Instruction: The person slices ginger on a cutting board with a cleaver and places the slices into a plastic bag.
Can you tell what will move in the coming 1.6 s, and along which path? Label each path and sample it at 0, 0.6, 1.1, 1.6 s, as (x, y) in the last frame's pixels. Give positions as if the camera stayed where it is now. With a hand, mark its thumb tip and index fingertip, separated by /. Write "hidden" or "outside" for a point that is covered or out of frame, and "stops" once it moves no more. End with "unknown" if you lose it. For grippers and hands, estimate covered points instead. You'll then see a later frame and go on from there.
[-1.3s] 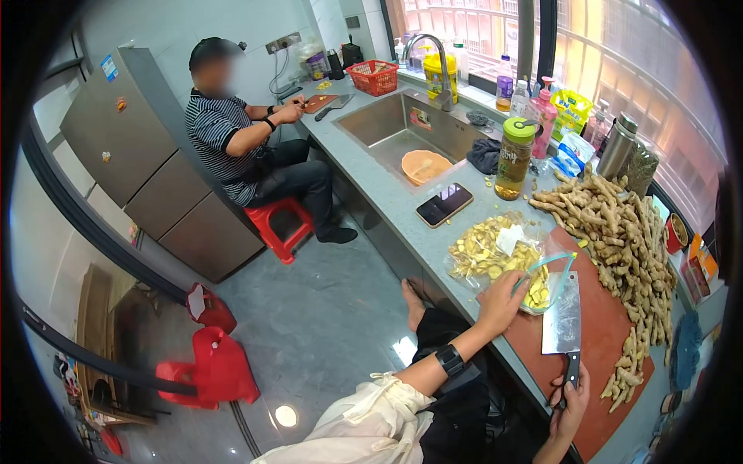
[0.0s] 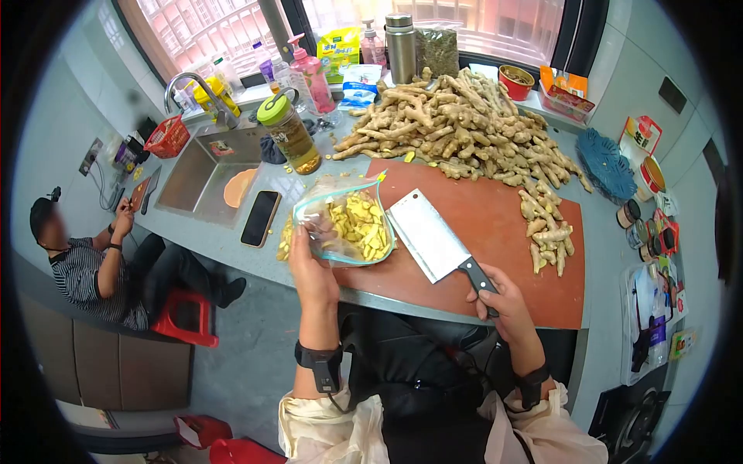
cleaver with black handle: (437, 244) (439, 242) (442, 236) (464, 241)
clear zip bag of ginger slices with blue rim: (344, 223) (329, 226) (344, 235) (343, 239)
left hand: (296, 229)/(312, 216) (268, 222)/(281, 203) (294, 236)/(310, 222) (299, 248)/(316, 236)
right hand: (482, 293)/(475, 267) (483, 295)/(480, 266) (491, 265)/(492, 245) (390, 215)/(392, 216)

